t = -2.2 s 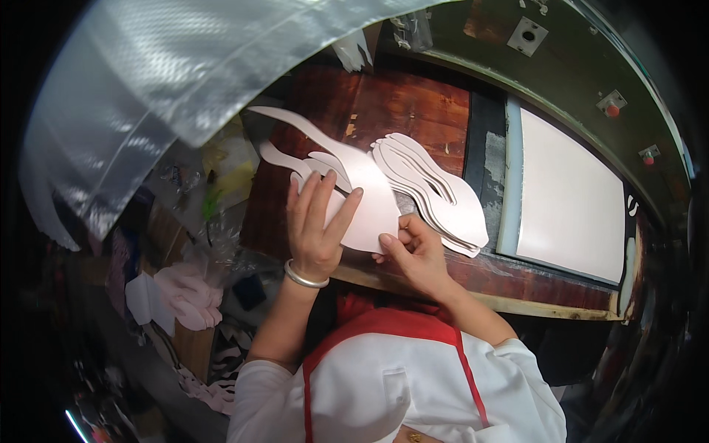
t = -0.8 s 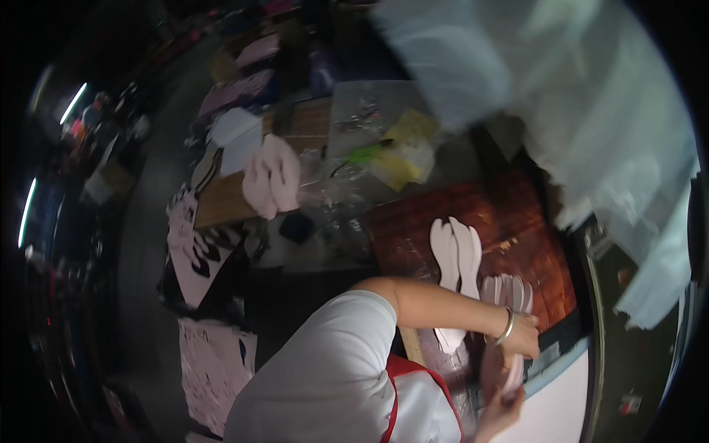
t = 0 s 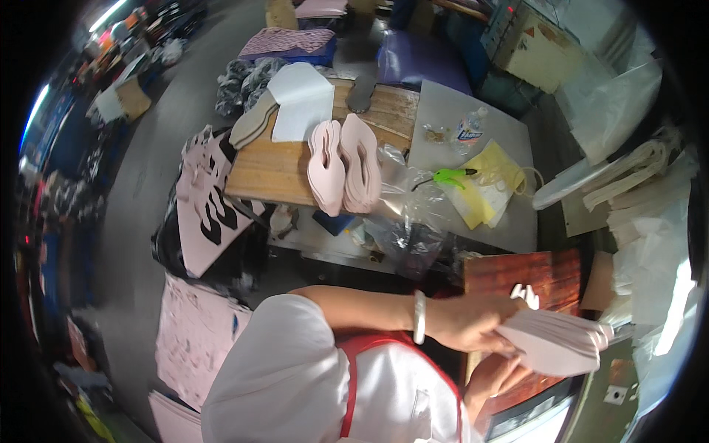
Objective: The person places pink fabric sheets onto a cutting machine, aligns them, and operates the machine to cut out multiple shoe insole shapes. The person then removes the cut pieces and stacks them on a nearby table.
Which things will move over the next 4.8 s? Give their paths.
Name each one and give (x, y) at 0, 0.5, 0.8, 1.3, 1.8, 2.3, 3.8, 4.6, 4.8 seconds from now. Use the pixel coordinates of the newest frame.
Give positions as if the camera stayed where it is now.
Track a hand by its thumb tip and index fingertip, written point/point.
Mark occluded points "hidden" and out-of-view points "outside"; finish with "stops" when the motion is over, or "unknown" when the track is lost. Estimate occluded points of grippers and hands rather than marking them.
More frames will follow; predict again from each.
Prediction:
stack of pink cut pieces: (554, 341) (314, 125) (323, 141) (325, 167) (326, 163) (327, 161) (326, 154) stops
left hand: (502, 353)/(525, 324) (304, 157)/(299, 148) (316, 162)/(322, 152) (305, 187)/(305, 175) (326, 172)/(315, 159) (325, 170)/(315, 156) (299, 137)/(308, 130) (359, 156)/(348, 145) (351, 155)/(344, 140)
right hand: (514, 355)/(530, 329) (370, 217)/(394, 193) (370, 236)/(383, 221) (361, 216)/(366, 204) (337, 200)/(349, 183) (336, 200)/(350, 179) (396, 235)/(400, 229) (444, 204)/(448, 195) (454, 214)/(457, 205)

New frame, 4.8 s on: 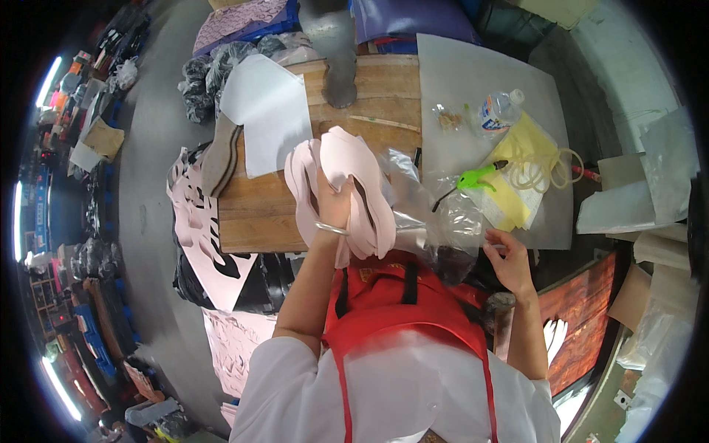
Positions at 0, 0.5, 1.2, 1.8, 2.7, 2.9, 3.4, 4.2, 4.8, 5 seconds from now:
green air gun with coiled hose: (476, 177) (476, 177) (483, 195) (488, 212) (421, 257) (399, 236) (381, 200) (434, 225) (493, 191) (485, 193)
left hand: (347, 181)/(332, 161) (299, 225)/(296, 211) (345, 221)/(351, 207) (462, 223)/(472, 180) (287, 191)/(278, 178) (304, 192)/(294, 183) (308, 194)/(298, 181) (310, 195)/(295, 184) (320, 215)/(296, 199) (315, 210)/(300, 200)
right hand: (485, 247)/(488, 231) (518, 202)/(518, 178) (563, 218)/(566, 202) (607, 337)/(613, 329) (435, 268)/(438, 240) (409, 247)/(424, 228) (385, 208)/(411, 202) (431, 240)/(453, 232) (491, 202)/(505, 187) (481, 204)/(496, 183)

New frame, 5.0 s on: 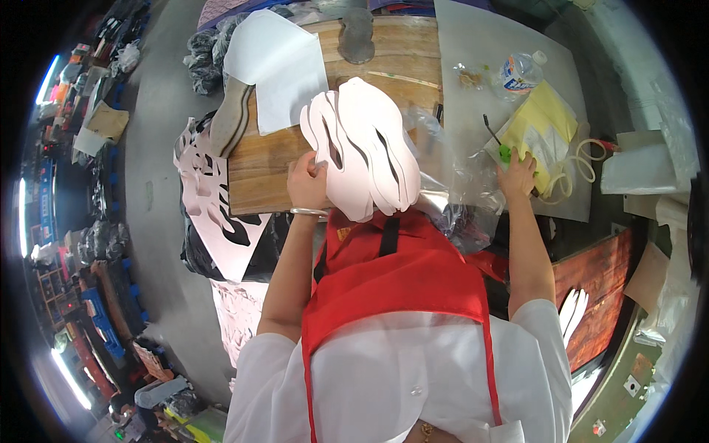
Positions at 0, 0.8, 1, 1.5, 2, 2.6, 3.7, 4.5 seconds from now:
green air gun with coiled hose: (506, 155) (511, 170) stops
clear plastic bag: (460, 183) (460, 184) (458, 189) (447, 187) (430, 175) (432, 191) (426, 230) (488, 254)
single pink cut piece: (343, 177) (346, 181) (330, 183) (281, 184) (274, 181) (306, 171) (307, 175) (338, 173)
left hand: (332, 165)/(315, 156) (325, 155)/(315, 162) (300, 153)/(290, 146) (288, 161)/(295, 153) (264, 160)/(302, 156) (318, 153)/(323, 132) (317, 157)/(326, 142) (323, 162)/(322, 146)
right hand: (501, 168)/(516, 148) (451, 206)/(460, 193) (452, 214)/(466, 200) (460, 198)/(493, 200) (470, 189)/(481, 164) (472, 197)/(487, 174) (406, 220)/(405, 198) (484, 222)/(492, 206)

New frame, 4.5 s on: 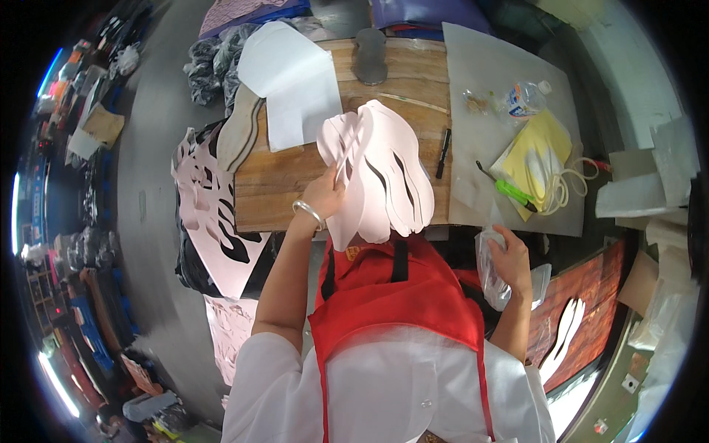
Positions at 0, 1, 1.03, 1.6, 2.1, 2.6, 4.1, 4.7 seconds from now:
clear plastic bag: (501, 271) (481, 152) (482, 158) (446, 197) (391, 179) (237, 110) (219, 263) (281, 205)
single pink cut piece: (563, 338) (563, 338) (563, 338) (563, 338) (556, 339) (573, 361) (354, 181) (354, 181)
left hand: (336, 182)/(334, 165) (250, 349)/(253, 352) (248, 346)/(254, 348) (399, 243)/(408, 199) (333, 165)/(332, 137) (150, 148)/(170, 129) (183, 282)/(190, 267) (313, 238)/(302, 229)
right hand: (491, 242)/(497, 226) (530, 119)/(528, 95) (526, 121)/(521, 98) (449, 234)/(485, 178) (541, 344)/(552, 349) (579, 379)/(584, 376) (372, 179)/(383, 173) (334, 204)/(330, 207)

